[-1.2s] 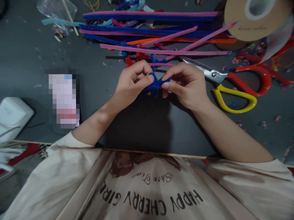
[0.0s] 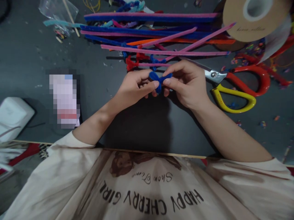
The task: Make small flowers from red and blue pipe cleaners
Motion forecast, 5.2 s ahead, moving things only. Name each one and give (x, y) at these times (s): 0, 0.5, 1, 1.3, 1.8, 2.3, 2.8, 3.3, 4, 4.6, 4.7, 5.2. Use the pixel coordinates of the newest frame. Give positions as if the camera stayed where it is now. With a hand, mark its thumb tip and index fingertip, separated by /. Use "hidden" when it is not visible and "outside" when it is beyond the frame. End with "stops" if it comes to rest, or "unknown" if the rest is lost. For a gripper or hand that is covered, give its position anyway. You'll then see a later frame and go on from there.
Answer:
blue pipe cleaner flower: (159, 81) (157, 86) (154, 93) (156, 83) (158, 84) (153, 79) (157, 87) (157, 86) (161, 81) (157, 95) (157, 98) (156, 89)
left hand: (160, 83)/(158, 87) (158, 90)/(151, 95) (156, 95)/(149, 99) (159, 85)/(151, 92) (161, 87)/(152, 93) (159, 82)/(149, 87) (159, 92)/(151, 96) (163, 92)/(153, 96) (164, 87)/(152, 95) (166, 85)/(148, 95) (166, 87)/(150, 95) (157, 80)/(150, 90)
right hand: (162, 82)/(162, 76) (156, 88)/(159, 88) (159, 97)/(153, 98) (158, 85)/(157, 86) (156, 86)/(159, 86) (161, 84)/(158, 83) (164, 85)/(160, 91) (167, 84)/(161, 89) (161, 82)/(160, 86) (152, 98)/(162, 99) (152, 99)/(161, 101) (156, 93)/(160, 97)

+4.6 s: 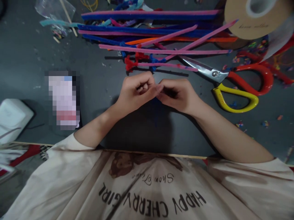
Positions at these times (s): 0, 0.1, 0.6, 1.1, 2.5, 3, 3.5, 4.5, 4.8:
blue pipe cleaner flower: (157, 95) (157, 98) (157, 89) (154, 85) (158, 85) (161, 86) (161, 85) (158, 81) (158, 83)
left hand: (167, 85)/(149, 95) (167, 87)/(150, 96) (157, 80)/(150, 91) (156, 71)/(146, 83) (165, 86)/(149, 93) (163, 89)/(151, 99) (166, 89)/(150, 97) (163, 77)/(149, 88) (164, 77)/(148, 90)
right hand: (153, 98)/(163, 100) (153, 99)/(161, 101) (156, 93)/(160, 98) (156, 93)/(160, 98) (163, 82)/(162, 84) (163, 84)/(159, 81) (164, 83)/(161, 84) (164, 79)/(158, 74) (164, 85)/(159, 81)

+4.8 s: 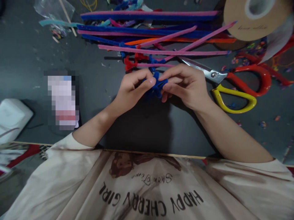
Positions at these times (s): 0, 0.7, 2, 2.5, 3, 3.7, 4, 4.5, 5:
blue pipe cleaner flower: (157, 84) (155, 90) (160, 83) (160, 84) (157, 86) (158, 86) (158, 87) (157, 87) (156, 85)
left hand: (162, 79)/(147, 91) (160, 77)/(152, 88) (164, 86)/(154, 92) (164, 86)/(153, 93) (162, 85)/(150, 94) (164, 90)/(154, 96) (160, 89)/(150, 97) (160, 88)/(149, 97) (163, 85)/(150, 95)
right hand: (162, 86)/(158, 82) (159, 90)/(156, 89) (161, 83)/(160, 87) (160, 85)/(159, 88) (157, 91)/(155, 87) (155, 90)/(158, 87) (155, 91)/(158, 91) (157, 89)/(157, 93) (160, 90)/(154, 90)

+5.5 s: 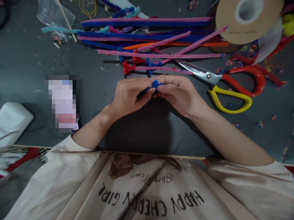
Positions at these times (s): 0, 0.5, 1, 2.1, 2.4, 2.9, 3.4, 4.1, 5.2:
blue pipe cleaner flower: (155, 87) (156, 88) (153, 84) (153, 86) (154, 87) (154, 85) (155, 86) (163, 86) (164, 72)
left hand: (154, 90)/(146, 97) (161, 88)/(148, 96) (154, 82)/(145, 93) (155, 85)/(146, 93) (154, 87)/(147, 94) (153, 85)/(146, 92) (153, 90)/(148, 96) (156, 89)/(155, 92) (152, 76)/(151, 78)
right hand: (154, 86)/(153, 89) (160, 90)/(156, 91) (158, 81)/(155, 88) (158, 86)/(159, 94) (158, 88)/(161, 98) (160, 83)/(164, 94) (154, 89)/(157, 90) (164, 85)/(161, 89) (172, 72)/(168, 86)

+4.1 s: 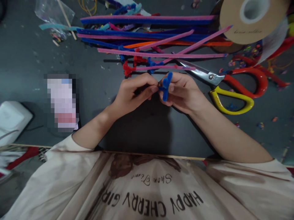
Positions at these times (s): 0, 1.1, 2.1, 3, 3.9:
blue pipe cleaner flower: (165, 86) (166, 72) (154, 83) (152, 83) (161, 84)
left hand: (157, 90)/(156, 93) (154, 76)/(153, 77) (159, 83)/(155, 86) (155, 79)/(152, 82) (157, 90)/(145, 100)
right hand: (167, 86)/(163, 90) (175, 73)/(170, 86) (162, 83)/(164, 89) (158, 86)/(162, 92) (160, 83)/(166, 93)

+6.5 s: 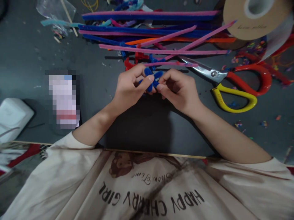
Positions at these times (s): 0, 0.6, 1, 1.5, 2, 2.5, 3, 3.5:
blue pipe cleaner flower: (153, 79) (155, 78) (152, 74) (154, 77) (152, 76) (131, 75) (134, 78) (135, 84)
scissors with red and yellow handles: (226, 80) (226, 80) (226, 80) (226, 80) (226, 80) (226, 80) (230, 87) (235, 104)
left hand: (154, 76)/(149, 84) (154, 76)/(157, 78) (152, 75)/(151, 73) (156, 77)/(153, 78) (154, 74)/(149, 76) (137, 81)/(137, 76) (138, 80)/(144, 80) (143, 87)/(145, 87)
right hand: (156, 85)/(160, 89) (165, 74)/(166, 82) (165, 76)/(164, 81) (163, 76)/(164, 84) (163, 78)/(164, 85) (229, 100)/(239, 72) (228, 98)/(232, 81) (222, 118)/(229, 95)

